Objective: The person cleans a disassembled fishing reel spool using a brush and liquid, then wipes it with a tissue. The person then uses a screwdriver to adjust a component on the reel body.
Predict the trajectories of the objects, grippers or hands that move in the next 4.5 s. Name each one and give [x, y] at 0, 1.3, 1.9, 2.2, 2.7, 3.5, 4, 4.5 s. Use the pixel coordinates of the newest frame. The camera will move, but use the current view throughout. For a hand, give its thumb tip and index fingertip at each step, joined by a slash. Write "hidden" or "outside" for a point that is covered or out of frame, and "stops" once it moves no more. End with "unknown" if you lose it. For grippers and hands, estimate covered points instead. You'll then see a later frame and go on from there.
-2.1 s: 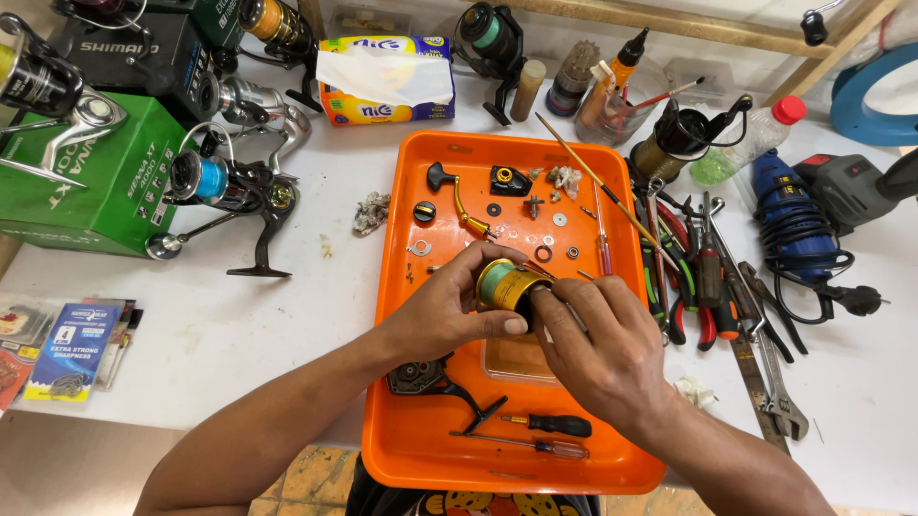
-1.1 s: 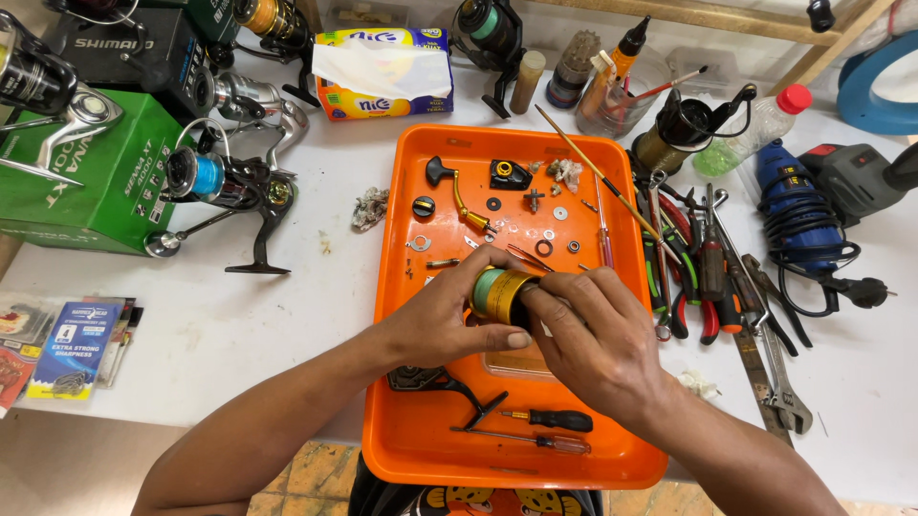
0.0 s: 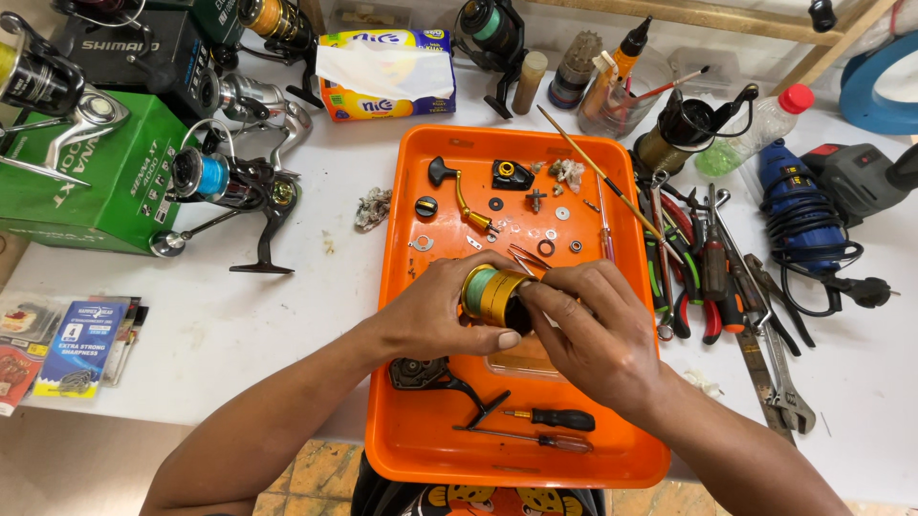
gold reel spool with green line: [495, 295] [493, 331] [484, 339] [491, 341] [485, 301] [495, 295] [496, 287] [509, 303]
white wiping tissue: hidden [515, 299] [547, 319] [553, 322] [563, 319] [528, 319] [541, 313] [552, 308]
left hand: [515, 339]/[524, 274] [509, 288]/[459, 334] [512, 283]/[475, 360] [523, 280]/[478, 350] [490, 233]/[477, 317] [492, 238]/[490, 300] [509, 274]/[523, 272] [537, 356]/[509, 265]
right hand: [529, 285]/[523, 291] [522, 309]/[511, 320] [471, 394]/[454, 354] [543, 338]/[529, 335] [544, 310]/[533, 301] [525, 307]/[508, 302] [526, 301]/[520, 305] [537, 310]/[529, 308]

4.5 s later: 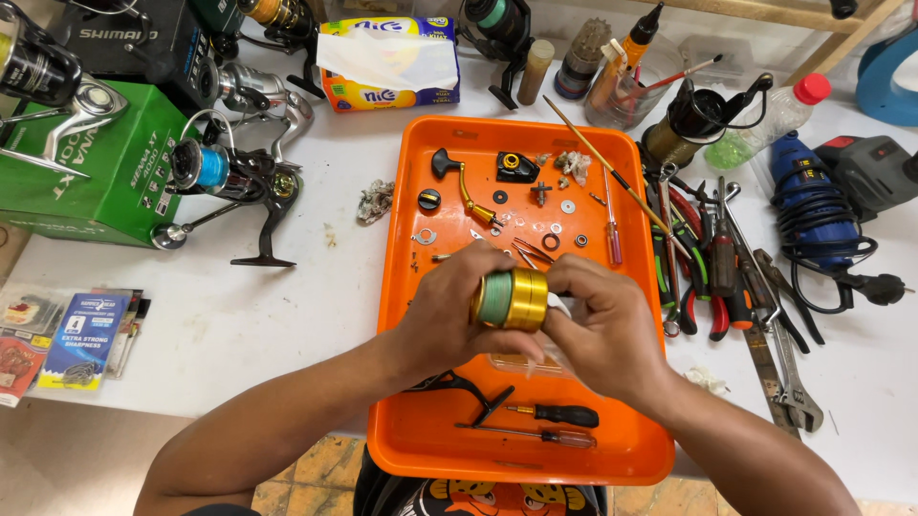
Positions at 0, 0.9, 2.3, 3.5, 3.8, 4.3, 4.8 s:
gold reel spool with green line: [512, 300] [473, 248] [499, 280] [505, 300] [501, 290] [496, 302] [493, 289]
white wiping tissue: [556, 304] [599, 311] [531, 316] [558, 308] [573, 301] [601, 286] [683, 233]
left hand: [541, 353]/[512, 260] [466, 274]/[481, 210] [513, 293]/[529, 262] [525, 348]/[514, 263] [527, 301]/[518, 277] [538, 262]/[498, 320] [508, 236]/[498, 307]
right hand: [541, 307]/[532, 304] [572, 269]/[565, 260] [538, 303]/[513, 301] [525, 313]/[524, 308] [534, 312]/[533, 322] [529, 314]/[527, 317] [671, 214]/[677, 197]

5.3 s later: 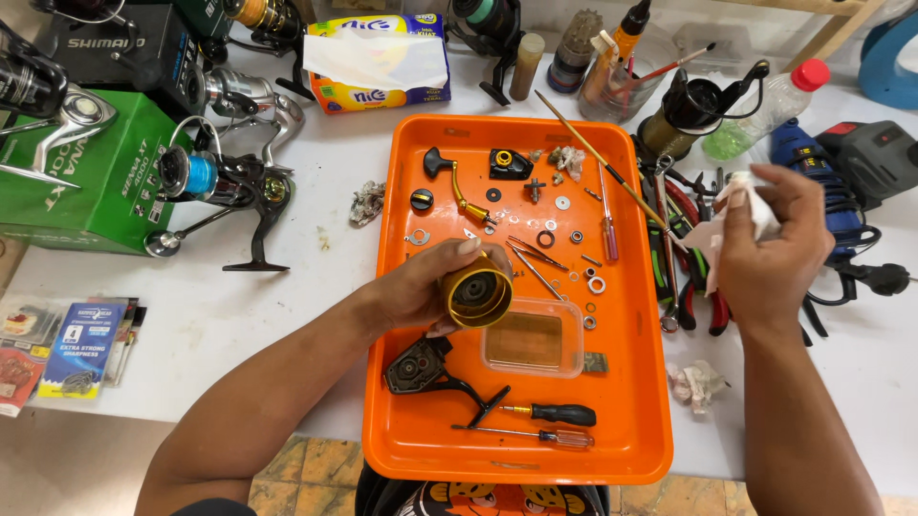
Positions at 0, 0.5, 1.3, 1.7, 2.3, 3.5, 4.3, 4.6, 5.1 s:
gold reel spool with green line: [476, 291] [485, 270] [493, 273] [496, 268] [502, 284] [500, 282] [498, 280] [481, 288] [490, 292]
white wiping tissue: [734, 218] [758, 202] [659, 265] [538, 305] [529, 316] [520, 313] [545, 291] [613, 262] [549, 299]
left hand: [476, 243]/[505, 281] [465, 259]/[498, 245] [483, 263]/[506, 250] [490, 255]/[514, 240] [501, 258]/[522, 260] [503, 246]/[510, 269] [490, 235]/[511, 252] [472, 231]/[513, 257] [479, 242]/[517, 263]
right hand: [741, 188]/[756, 174] [763, 184]/[785, 159] [637, 256]/[644, 239] [538, 292]/[523, 289] [539, 286]/[517, 289] [542, 283]/[527, 283] [532, 280]/[526, 272] [607, 251]/[612, 238] [542, 281]/[536, 282]

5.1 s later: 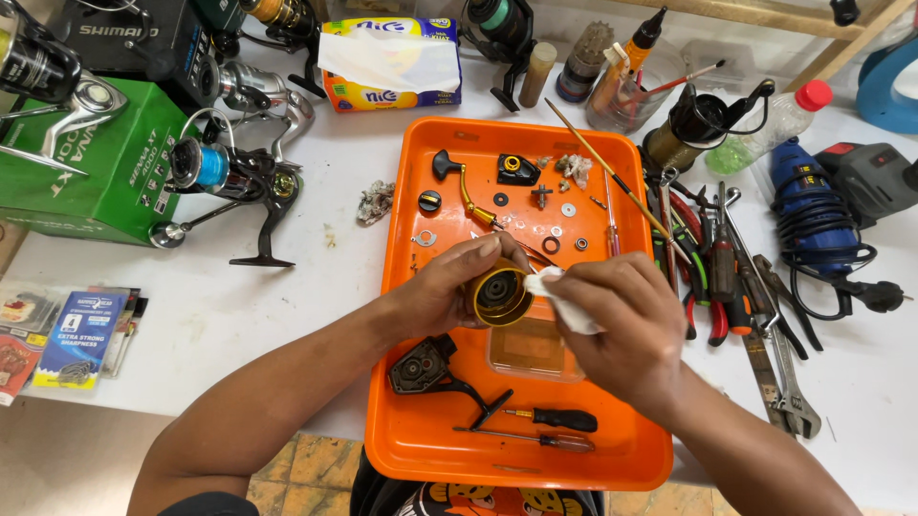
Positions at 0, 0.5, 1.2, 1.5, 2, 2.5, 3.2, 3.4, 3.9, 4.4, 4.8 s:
gold reel spool with green line: [499, 294] [498, 289] [495, 265] [499, 247] [501, 261] [559, 184] [539, 206] [521, 225] [508, 262] [512, 260] [516, 251]
white wiping tissue: [565, 301] [528, 304] [734, 232] [742, 231] [763, 226] stops
left hand: [492, 243]/[526, 266] [494, 238]/[523, 258] [480, 259]/[511, 236] [482, 232]/[507, 203] [489, 241]/[514, 201] [427, 163]/[432, 178] [482, 220]/[471, 221] [508, 263]/[498, 191] [513, 278]/[505, 218] [519, 286]/[506, 211] [518, 290]/[509, 213]
right hand: [554, 284]/[549, 284] [519, 300]/[509, 299] [706, 192]/[726, 195] [668, 189]/[685, 156] [479, 289]/[489, 228] [534, 204]/[560, 145] [509, 225]/[532, 168] [497, 254]/[522, 185] [474, 292]/[502, 223] [474, 293]/[510, 220] [479, 285]/[526, 218]

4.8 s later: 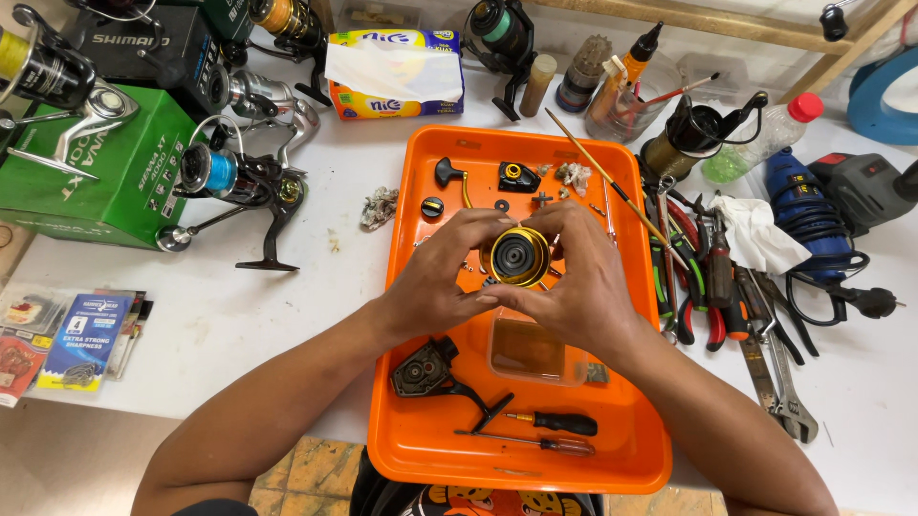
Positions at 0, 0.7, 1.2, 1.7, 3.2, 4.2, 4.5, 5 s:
gold reel spool with green line: [518, 257] [496, 251] [428, 167] [456, 154] [506, 133] [473, 152] [473, 156] [483, 166]
left hand: [520, 294]/[512, 220] [500, 285]/[493, 223] [446, 194]/[415, 153] [474, 179]/[452, 134] [483, 115]/[495, 132] [467, 252]/[470, 221] [467, 243]/[471, 214] [451, 203]/[459, 201]
right hand: [482, 290]/[528, 225] [684, 189]/[705, 176] [651, 216]/[661, 191] [603, 236]/[606, 208] [515, 154]/[519, 109] [461, 166]/[478, 141] [463, 171]/[481, 144] [700, 129]/[721, 118]

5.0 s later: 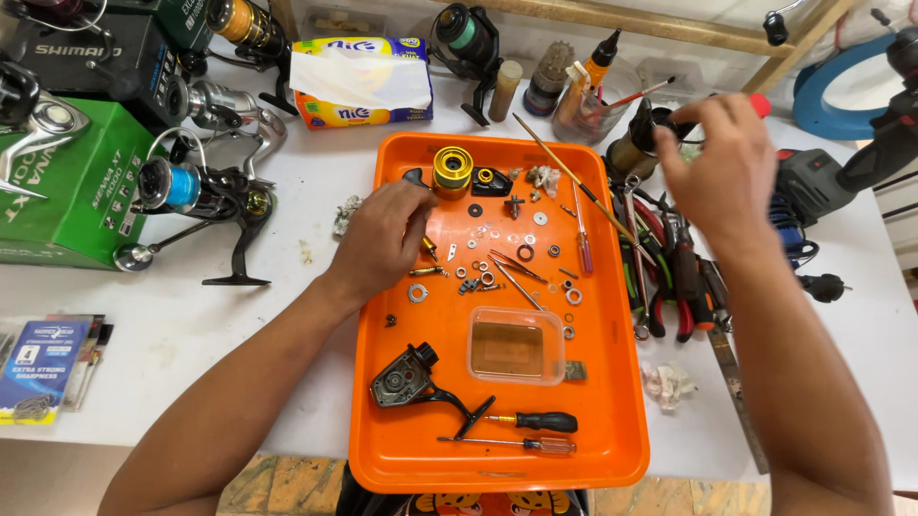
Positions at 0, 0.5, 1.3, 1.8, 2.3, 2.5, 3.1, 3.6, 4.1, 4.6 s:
black reel rotor with bail wire: [654, 129] [660, 129] [531, 234] [481, 261] [512, 301] [511, 304] [491, 288] [457, 246] [450, 233] [433, 229]
left hand: [424, 210]/[431, 207] [405, 227]/[427, 209] [520, 281]/[522, 216] [448, 237]/[505, 260] [489, 319]/[529, 246] [484, 302]/[528, 250] [469, 258]/[510, 240] [427, 228]/[458, 190] [417, 217]/[455, 195] [409, 216]/[433, 191]
right hand: [659, 130]/[678, 120] [673, 119]/[679, 116] [574, 205]/[563, 201] [507, 297]/[507, 258] [504, 309]/[516, 289] [504, 303]/[513, 285] [549, 258]/[552, 231] [598, 223]/[602, 215] [618, 216]/[626, 215] [571, 365]/[573, 357]

